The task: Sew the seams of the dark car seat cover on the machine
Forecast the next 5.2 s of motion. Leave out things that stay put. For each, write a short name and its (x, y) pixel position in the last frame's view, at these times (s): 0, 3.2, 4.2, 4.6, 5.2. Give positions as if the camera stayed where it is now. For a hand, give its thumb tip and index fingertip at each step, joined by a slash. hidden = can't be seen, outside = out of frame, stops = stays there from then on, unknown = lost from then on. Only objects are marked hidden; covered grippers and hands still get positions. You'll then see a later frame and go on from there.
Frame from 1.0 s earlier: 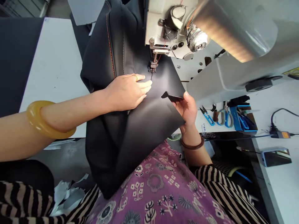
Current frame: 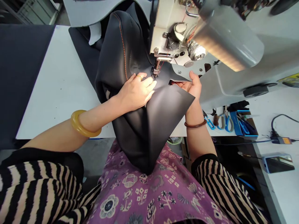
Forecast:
dark leather car seat cover: (138, 112) (126, 65) (127, 60) (128, 56) (129, 63)
left hand: (152, 92)/(155, 85) (154, 103)/(153, 85) (151, 94)/(150, 88) (151, 83)/(151, 81) (143, 88)/(143, 94)
right hand: (188, 72)/(178, 72) (165, 95)/(161, 99) (168, 93)/(163, 97) (171, 86)/(164, 92) (170, 86)/(163, 91)

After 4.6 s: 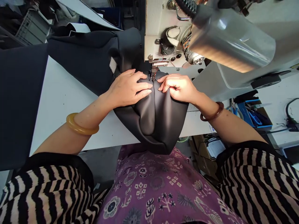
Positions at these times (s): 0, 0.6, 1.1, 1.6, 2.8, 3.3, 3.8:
dark leather car seat cover: (122, 65) (125, 73) (122, 84) (123, 75) (123, 67) (126, 85) (113, 98)
left hand: (149, 89)/(149, 86) (142, 97)/(143, 101) (158, 131)/(143, 121) (134, 115)/(149, 105) (135, 95)/(143, 95) (125, 73)/(135, 61) unknown
right hand: (171, 89)/(165, 95) (170, 89)/(163, 94) (168, 115)/(162, 121) (164, 115)/(161, 121) unknown

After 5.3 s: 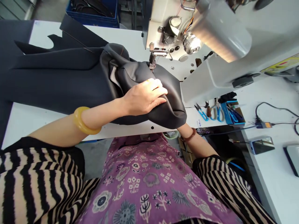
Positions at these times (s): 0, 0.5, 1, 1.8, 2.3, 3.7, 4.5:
dark leather car seat cover: (107, 84) (102, 74) (112, 96) (106, 72) (100, 74) (101, 82) (100, 86)
left hand: (164, 99)/(164, 93) (154, 87)/(141, 95) (145, 57)/(127, 78) (133, 104)/(143, 99) (131, 99)/(144, 97) (129, 85)/(132, 82) (148, 100)/(144, 102)

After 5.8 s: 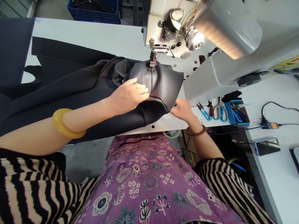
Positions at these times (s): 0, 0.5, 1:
dark leather car seat cover: (103, 90) (102, 75) (100, 100)
right hand: (166, 105)/(169, 106) (164, 92)/(158, 93) (170, 83)/(161, 85)

